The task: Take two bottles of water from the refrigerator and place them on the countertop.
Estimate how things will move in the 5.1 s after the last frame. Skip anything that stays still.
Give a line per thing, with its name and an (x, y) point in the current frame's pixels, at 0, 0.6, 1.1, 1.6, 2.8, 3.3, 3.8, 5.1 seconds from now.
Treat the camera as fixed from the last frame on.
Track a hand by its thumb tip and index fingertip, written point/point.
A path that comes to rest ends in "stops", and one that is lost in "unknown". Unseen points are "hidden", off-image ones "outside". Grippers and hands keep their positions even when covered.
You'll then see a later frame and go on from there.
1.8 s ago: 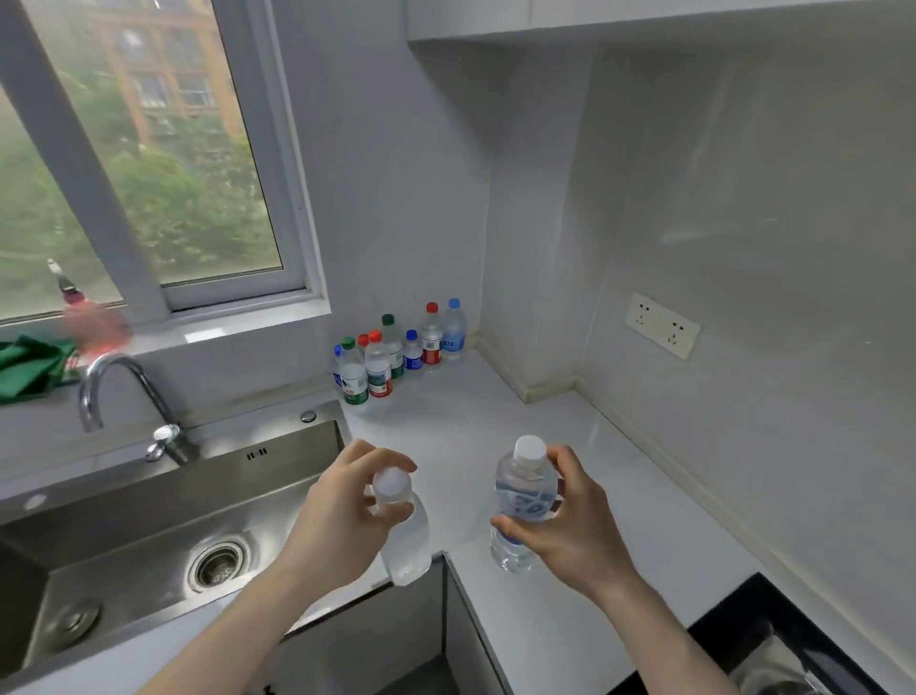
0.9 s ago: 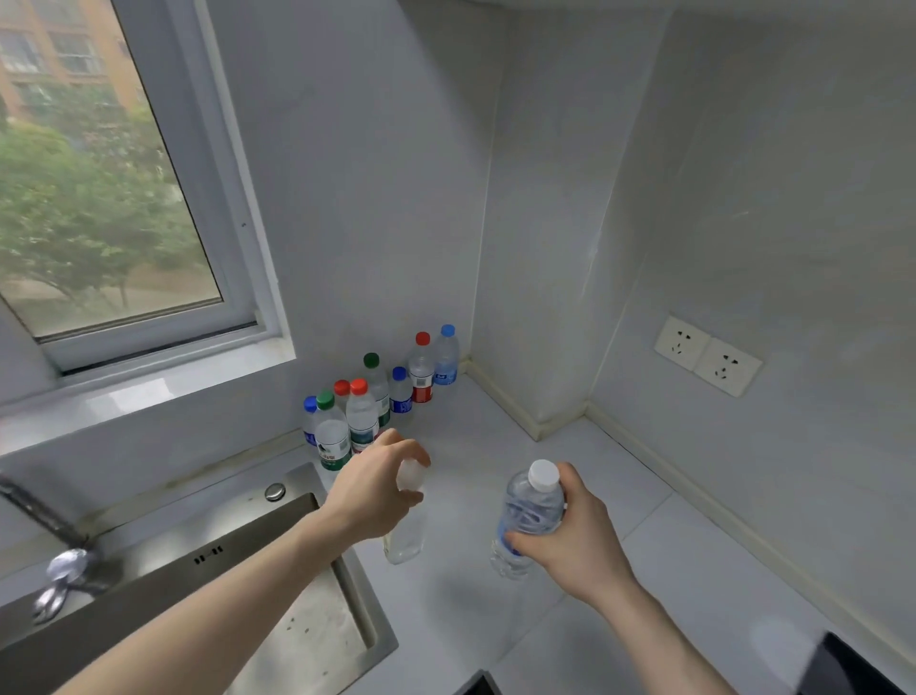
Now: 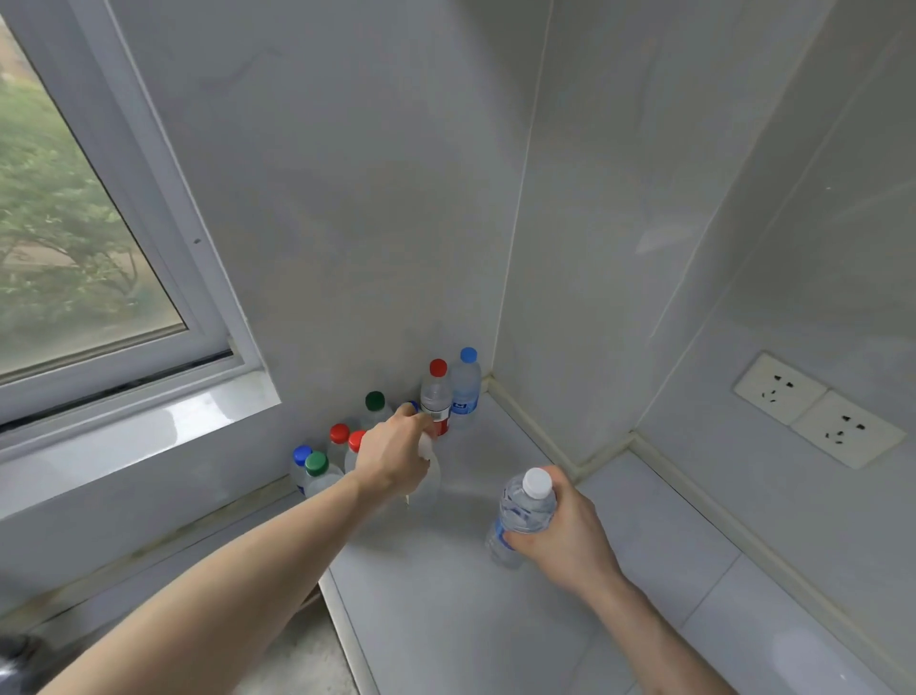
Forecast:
clear bottle with wide white cap and green neck ring: (424, 476) (404, 459) (405, 456) (404, 455) (407, 481) (407, 481) hidden hidden
white-capped water bottle with blue label: (522, 517) (473, 455) (445, 440) (435, 437) (442, 456) (442, 456) hidden hidden
left hand: (422, 457)/(434, 432) (398, 451)/(409, 427) (400, 441)/(411, 429) (390, 447)/(403, 440) outside/(414, 651) outside unknown
right hand: (507, 533)/(524, 490) (464, 471)/(473, 435) (439, 454)/(443, 429) (426, 440)/(429, 420) outside/(512, 621) outside unknown

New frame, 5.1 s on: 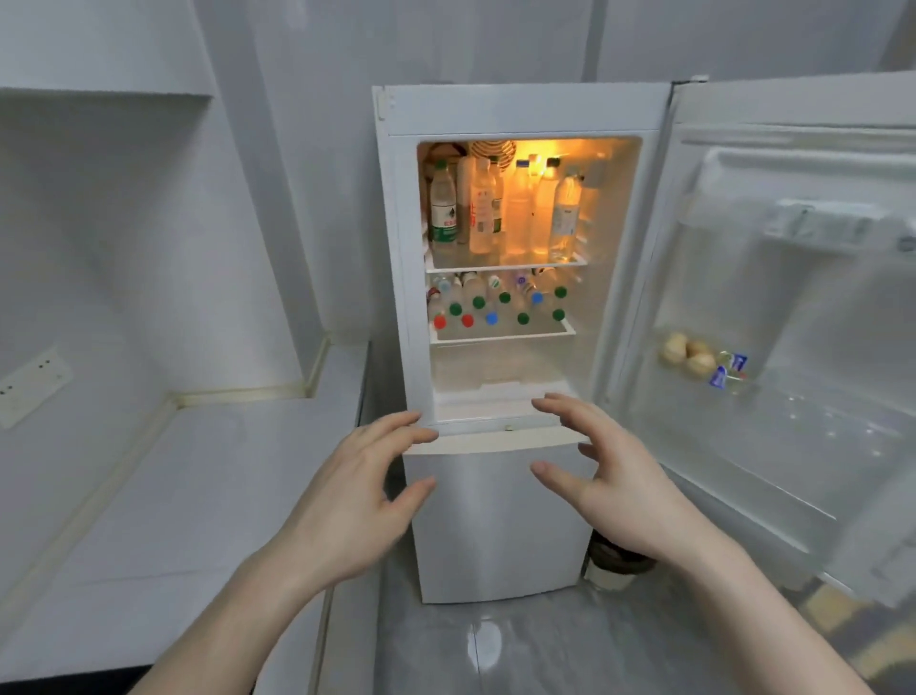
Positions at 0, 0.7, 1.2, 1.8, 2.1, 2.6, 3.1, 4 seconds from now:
unlabeled water bottle with blue cap: (518, 209) (518, 209) (518, 209) (518, 209) (521, 208) (520, 209) (513, 219) (463, 288)
pale blue water bottle with light blue cap: (565, 215) (565, 215) (565, 215) (565, 215) (568, 207) (568, 211) (566, 212) (525, 271)
left hand: (432, 473)/(437, 430) (521, 304)/(521, 284) (519, 252)/(518, 235) (532, 230)/(517, 209) (528, 218)/(521, 195) (540, 202)/(539, 196) (528, 222)/(506, 208) (479, 291)/(459, 264)
right hand: (535, 460)/(535, 397) (575, 297)/(572, 261) (556, 255)/(567, 221) (553, 227)/(575, 207) (551, 228)/(571, 211) (546, 233)/(567, 221) (543, 240)/(568, 219) (503, 296)/(509, 279)

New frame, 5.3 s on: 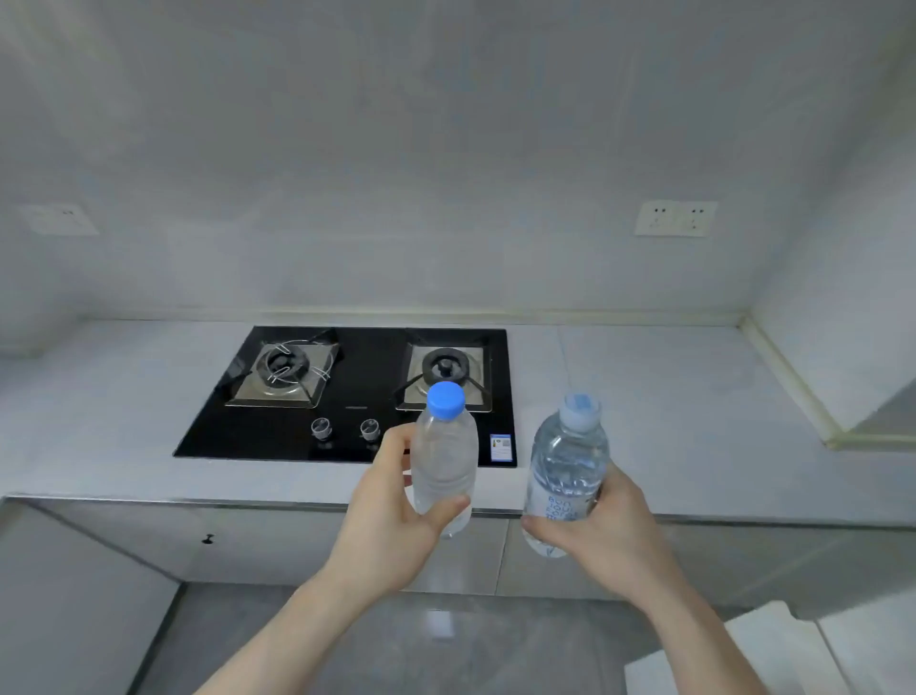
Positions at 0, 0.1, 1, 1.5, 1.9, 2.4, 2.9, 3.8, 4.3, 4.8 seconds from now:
unlabeled water bottle with blue cap: (445, 459) (385, 462) outside outside outside outside outside outside outside outside
pale blue water bottle with light blue cap: (565, 476) (508, 472) outside outside outside outside outside outside outside outside
left hand: (461, 500)/(435, 439) (403, 501)/(372, 444) outside outside outside outside outside outside outside outside
right hand: (530, 527)/(551, 478) (472, 524)/(492, 471) outside outside outside outside outside outside outside outside

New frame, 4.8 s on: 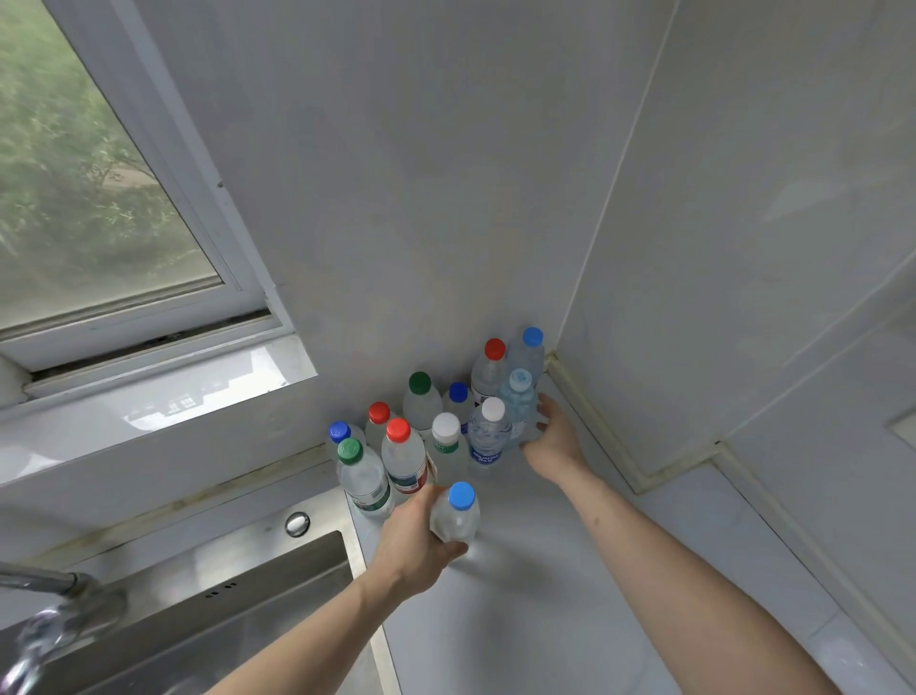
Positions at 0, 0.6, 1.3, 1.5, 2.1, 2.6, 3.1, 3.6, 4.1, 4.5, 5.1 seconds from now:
unlabeled water bottle with blue cap: (455, 520) (449, 530) (569, 426) (563, 404) (555, 394) (550, 397) (550, 397) hidden hidden hidden hidden
left hand: (468, 545)/(454, 494) (397, 554)/(421, 502) (405, 507)/(440, 480) (404, 501)/(440, 475) (400, 508)/(437, 480) (403, 624)/(431, 591) outside unknown
right hand: (521, 438)/(532, 398) (438, 544)/(442, 490) (554, 421)/(568, 402) (547, 396)/(562, 378) (552, 401)/(563, 375) (544, 617)/(549, 573) outside unknown

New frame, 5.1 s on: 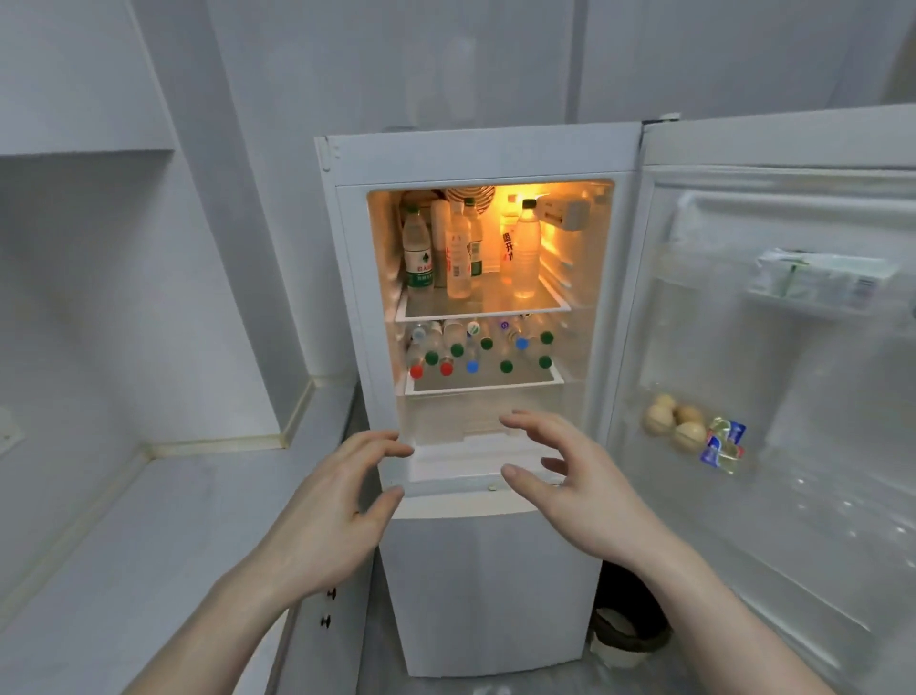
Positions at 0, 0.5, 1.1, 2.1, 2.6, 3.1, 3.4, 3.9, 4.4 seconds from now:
white-capped water bottle with red and white label: (458, 252) (458, 252) (458, 252) (458, 252) (459, 247) (460, 252) (459, 256) (458, 261) (439, 272)
unlabeled water bottle with green cap: (525, 251) (525, 251) (525, 251) (524, 251) (511, 254) (509, 254) (509, 255) (508, 255) (495, 276)
left hand: (400, 484)/(413, 448) (422, 388)/(435, 364) (462, 305)/(467, 284) (461, 293)/(453, 267) (476, 267)/(449, 254) (471, 258)/(448, 255) (472, 259)/(451, 252) (475, 272)/(455, 256) (456, 286)/(438, 263)
right hand: (508, 464)/(501, 419) (507, 381)/(505, 342) (513, 293)/(520, 263) (503, 273)/(527, 254) (497, 274)/(521, 258) (494, 274)/(519, 257) (494, 274)/(519, 258) (490, 278)/(513, 259) (477, 289)/(498, 262)

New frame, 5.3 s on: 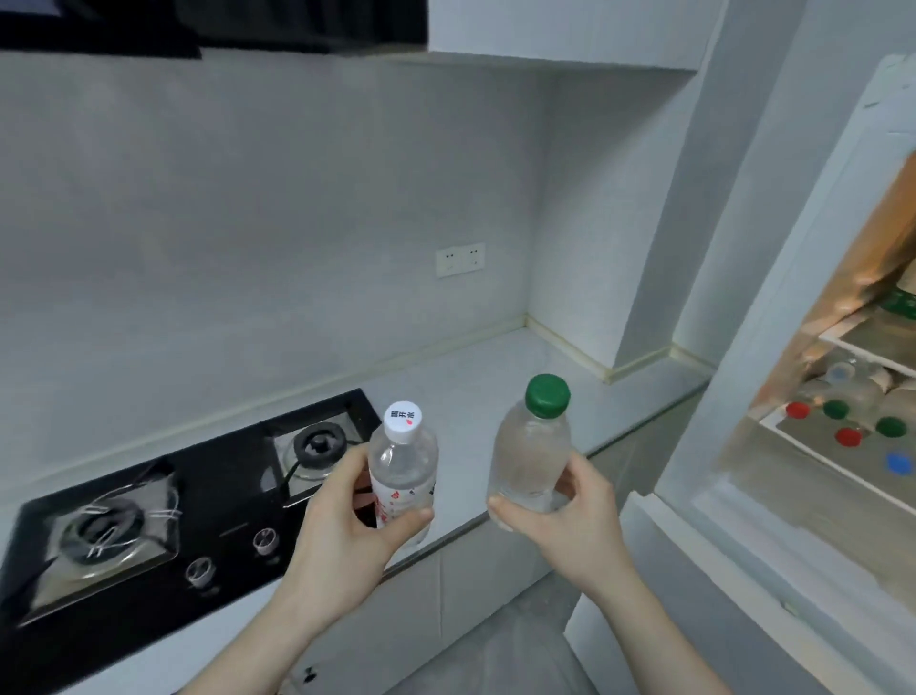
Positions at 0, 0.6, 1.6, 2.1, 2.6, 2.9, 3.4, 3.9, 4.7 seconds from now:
white-capped water bottle with red and white label: (404, 476) outside outside hidden hidden hidden hidden hidden hidden
unlabeled water bottle with green cap: (531, 453) (104, 542) outside outside outside outside outside outside outside
left hand: (431, 519)/(410, 459) outside outside unknown
right hand: (493, 506)/(515, 464) (70, 641)/(89, 552) outside outside outside outside outside outside outside

